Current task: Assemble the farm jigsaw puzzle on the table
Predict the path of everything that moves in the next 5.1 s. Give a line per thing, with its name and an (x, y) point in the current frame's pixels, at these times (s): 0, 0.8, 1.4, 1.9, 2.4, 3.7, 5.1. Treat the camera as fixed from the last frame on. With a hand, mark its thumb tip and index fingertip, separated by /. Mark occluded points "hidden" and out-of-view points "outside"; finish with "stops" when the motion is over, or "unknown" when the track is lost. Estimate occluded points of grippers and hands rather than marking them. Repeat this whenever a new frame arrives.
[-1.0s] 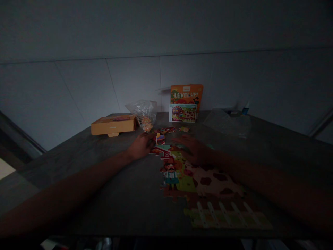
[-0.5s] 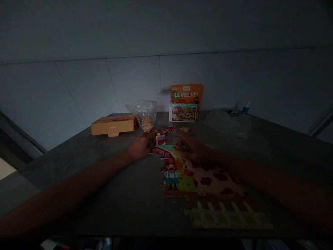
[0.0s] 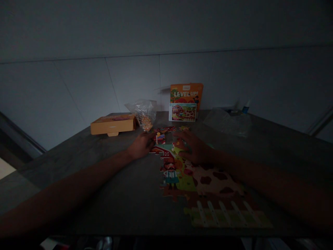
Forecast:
red and purple puzzle piece: (160, 139) (161, 139) (161, 140) (162, 146) (168, 148) (179, 147) hidden
left hand: (154, 142)/(159, 136) (155, 142)/(159, 137) (156, 140)/(161, 134) (160, 146)/(163, 147) (162, 155)/(169, 154) (147, 139)/(148, 137) (159, 145)/(165, 141)
right hand: (180, 153)/(173, 137) (178, 151)/(177, 149) (178, 151)/(177, 150) (178, 151)/(177, 149) (180, 150)/(177, 149) (186, 149)/(178, 149) (179, 149)/(174, 149)

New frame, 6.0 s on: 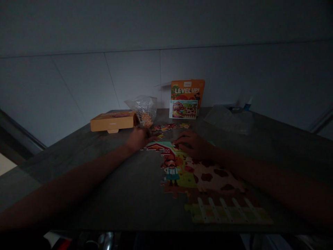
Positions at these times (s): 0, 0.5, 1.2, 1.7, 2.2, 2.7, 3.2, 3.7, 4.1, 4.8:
green and brown puzzle piece: (157, 135) (156, 133) (169, 149) (171, 150) (169, 147) (172, 149) (171, 151) (173, 169) (180, 193) (180, 202)
left hand: (158, 137)/(150, 138) (158, 138)/(153, 134) (166, 146)/(168, 146) (170, 154)/(171, 147) (168, 147)/(163, 148) (167, 153)/(167, 146) (168, 156)/(163, 150) (167, 176)/(165, 167) (169, 203)/(186, 191) (171, 218)/(178, 209)
right hand: (179, 145)/(175, 146) (179, 144)/(175, 145) (177, 147)/(178, 150) (176, 155)/(177, 153) (176, 152)/(175, 152) (178, 145)/(180, 151) (177, 148)/(176, 149) (180, 145)/(181, 150) (179, 145)/(177, 145) (178, 144)/(177, 143)

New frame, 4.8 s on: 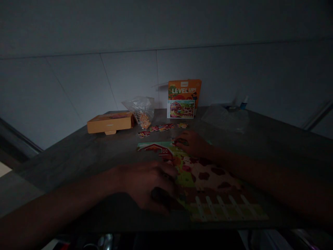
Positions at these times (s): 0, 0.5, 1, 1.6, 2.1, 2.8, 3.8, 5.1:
red and purple puzzle piece: hidden hidden hidden (177, 141) (175, 142) (172, 144) stops
green and brown puzzle piece: (178, 201) (180, 210) (181, 211) (176, 209) stops
left hand: (169, 217)/(176, 209) (172, 229)/(174, 218) (171, 228)/(174, 217) (158, 146)/(161, 142) (162, 152)/(175, 147) (165, 155)/(172, 140) (160, 149)/(167, 143) (147, 137)/(145, 136)

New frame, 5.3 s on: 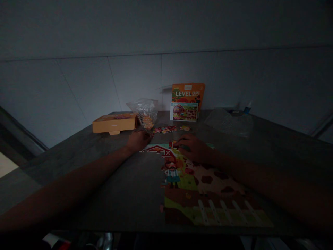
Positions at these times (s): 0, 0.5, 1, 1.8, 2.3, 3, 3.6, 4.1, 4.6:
barn window puzzle piece: (149, 135) (150, 136) (152, 135) (165, 146) (166, 146) (165, 146) (160, 149) (158, 157) (157, 157)
left hand: (150, 137)/(151, 138) (148, 137)/(149, 136) (152, 137)/(148, 136) (165, 145)/(169, 139) (164, 146)/(161, 142) (163, 144)/(158, 145) (155, 146)/(161, 146) (157, 161)/(160, 154) (159, 162)/(159, 158)

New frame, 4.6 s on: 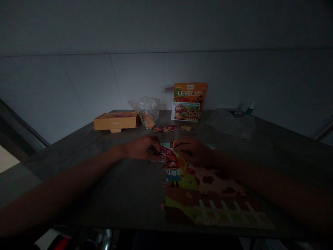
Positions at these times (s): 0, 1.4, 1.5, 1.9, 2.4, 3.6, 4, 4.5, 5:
red puzzle piece with white stripe: (159, 129) (159, 129) (159, 129) (159, 129) (163, 129) (171, 159) (168, 159) (157, 155) (160, 155)
left hand: (161, 161)/(161, 157) (168, 153)/(171, 143) (164, 145)/(166, 137) (161, 136)/(162, 130) (168, 132)/(167, 130) (169, 172)/(174, 159) (165, 170)/(168, 157) (151, 161)/(153, 151) (156, 162)/(156, 153)
right hand: (180, 153)/(173, 153) (182, 150)/(175, 149) (183, 143)/(183, 148) (182, 145)/(190, 151) (183, 145)/(190, 151) (188, 137)/(182, 137) (184, 142)/(179, 144) (180, 153)/(172, 151) (178, 163)/(165, 158)

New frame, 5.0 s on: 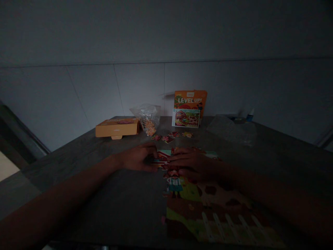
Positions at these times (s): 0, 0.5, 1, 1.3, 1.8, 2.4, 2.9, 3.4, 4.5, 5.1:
red and purple puzzle piece: hidden hidden hidden hidden hidden hidden hidden (177, 152) (180, 152) (175, 161)
left hand: (157, 170)/(157, 161) (156, 169)/(158, 160) (157, 169)/(165, 165) (157, 169)/(165, 165) (157, 168)/(163, 167) (157, 168)/(163, 168) (158, 168)/(162, 167) (158, 168)/(164, 162) (158, 169)/(164, 163) (163, 173)/(178, 161)
right hand: (180, 172)/(166, 167) (179, 173)/(166, 166) (179, 173)/(165, 166) (179, 173)/(165, 165) (179, 173)/(165, 166) (179, 172)/(166, 165) (180, 166)/(171, 161) (182, 154)/(179, 149) (181, 156)/(178, 148) (181, 164)/(173, 155)

